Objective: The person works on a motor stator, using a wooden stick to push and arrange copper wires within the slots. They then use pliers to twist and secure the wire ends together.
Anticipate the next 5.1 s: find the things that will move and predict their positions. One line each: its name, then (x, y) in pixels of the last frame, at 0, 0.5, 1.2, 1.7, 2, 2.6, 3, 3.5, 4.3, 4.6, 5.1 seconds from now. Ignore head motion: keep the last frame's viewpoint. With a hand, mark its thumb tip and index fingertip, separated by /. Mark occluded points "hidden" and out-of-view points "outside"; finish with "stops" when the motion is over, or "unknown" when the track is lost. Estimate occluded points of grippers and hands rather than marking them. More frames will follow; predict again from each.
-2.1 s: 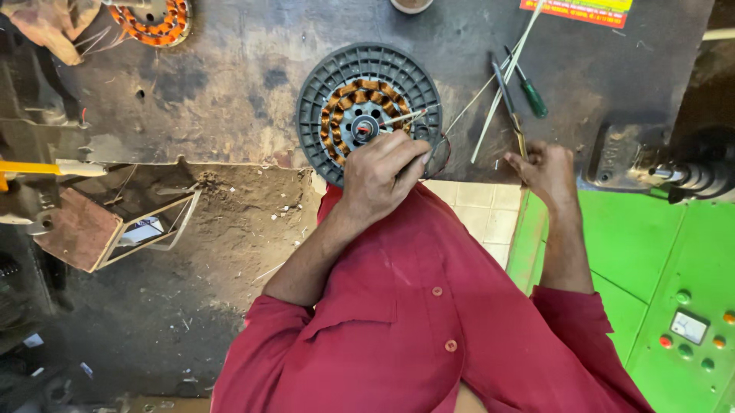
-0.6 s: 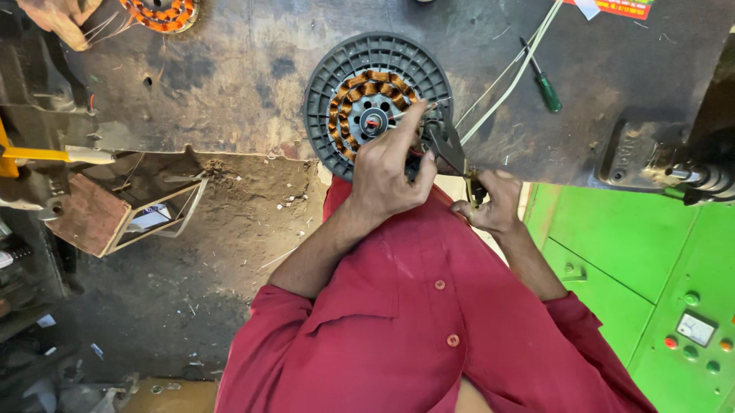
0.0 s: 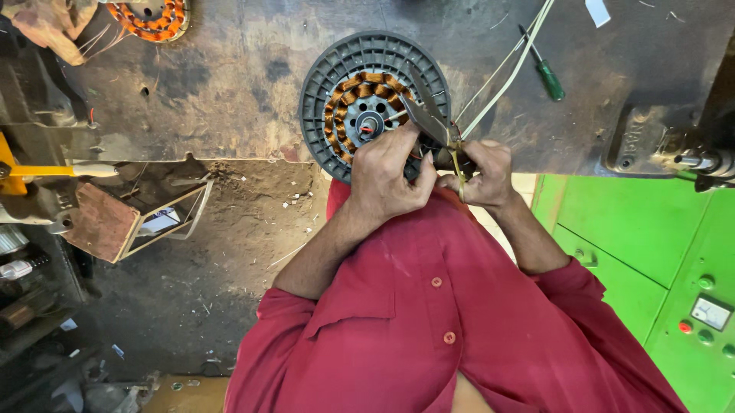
large scissors with brass handles: (448, 139) (460, 167) (445, 132) (486, 184) (476, 204) (442, 171) (442, 169) (517, 85) (518, 94) stops
motor stator with copper windings: (370, 118) (366, 121) (368, 120) (369, 114) (375, 117) (386, 117) (384, 118) (376, 121) (394, 116) stops
round ribbed dark plastic base: (374, 107) (374, 107) (374, 107) (374, 107) (374, 107) (374, 107) (374, 107) (374, 107) (389, 109) (381, 114) (382, 114)
left hand: (428, 157)/(423, 120) (426, 158)/(425, 92) (427, 159)/(429, 100) (418, 150)/(421, 125) (415, 157)/(428, 137) (422, 162)/(430, 144) (427, 168)/(433, 155) (362, 178)/(342, 148) (367, 134)/(347, 95) (400, 170)/(402, 151) (385, 153)/(381, 143)
right hand: (432, 183)/(458, 159) (452, 214)/(471, 194) (435, 175)/(446, 161) (468, 212)/(488, 199) (459, 226)/(485, 214) (425, 208)/(450, 175) (425, 205)/(451, 175) (505, 134)/(520, 129) (431, 172)/(438, 139) (416, 159)/(416, 150) (406, 160)/(401, 146)

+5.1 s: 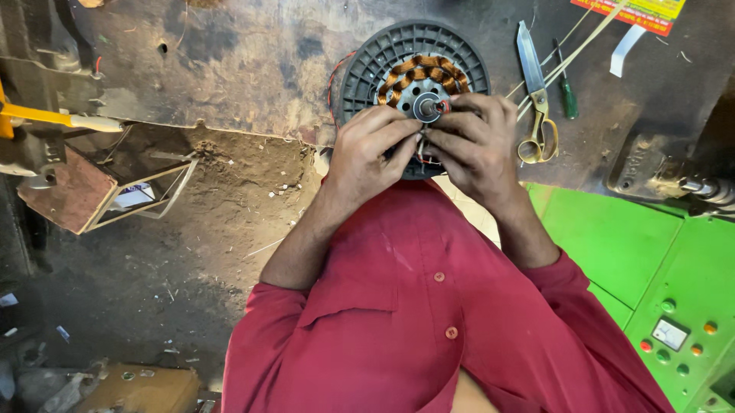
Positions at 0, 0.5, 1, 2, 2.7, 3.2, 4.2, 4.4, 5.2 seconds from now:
round ribbed dark plastic base: (412, 99) (412, 99) (412, 99) (412, 99) (412, 99) (412, 99) (412, 99) (412, 99) (430, 98)
left hand: (416, 138)/(415, 126) (412, 145)/(417, 132) (401, 151)/(420, 141) (416, 146)/(425, 138) (421, 154)/(420, 141) (412, 147)/(412, 142) (410, 147)/(418, 145) (425, 150)/(417, 142) (388, 145)/(365, 98)
right hand: (431, 149)/(431, 133) (428, 151)/(431, 143) (428, 156)/(433, 149) (425, 155)/(435, 146) (428, 153)/(436, 146) (430, 156)/(434, 145) (434, 157)/(441, 150) (433, 157)/(440, 147) (451, 169)/(489, 109)

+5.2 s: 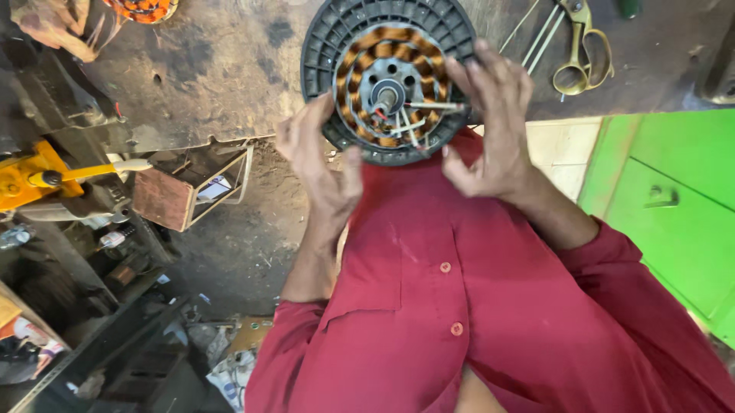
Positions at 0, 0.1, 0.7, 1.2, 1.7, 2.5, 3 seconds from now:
round ribbed dark plastic base: (389, 76) (389, 76) (369, 91) stops
left hand: (358, 141)/(326, 94) (353, 143)/(324, 110) (414, 149)/(406, 133) (408, 142)/(401, 131) (404, 136)/(400, 124) (393, 145)/(407, 134) (416, 141)/(411, 133)
right hand: (447, 143)/(470, 65) (454, 134)/(462, 60) (438, 143)/(434, 132) (433, 140)/(429, 130) (427, 142)/(428, 129) (430, 146)/(435, 136) (432, 147)/(431, 134)

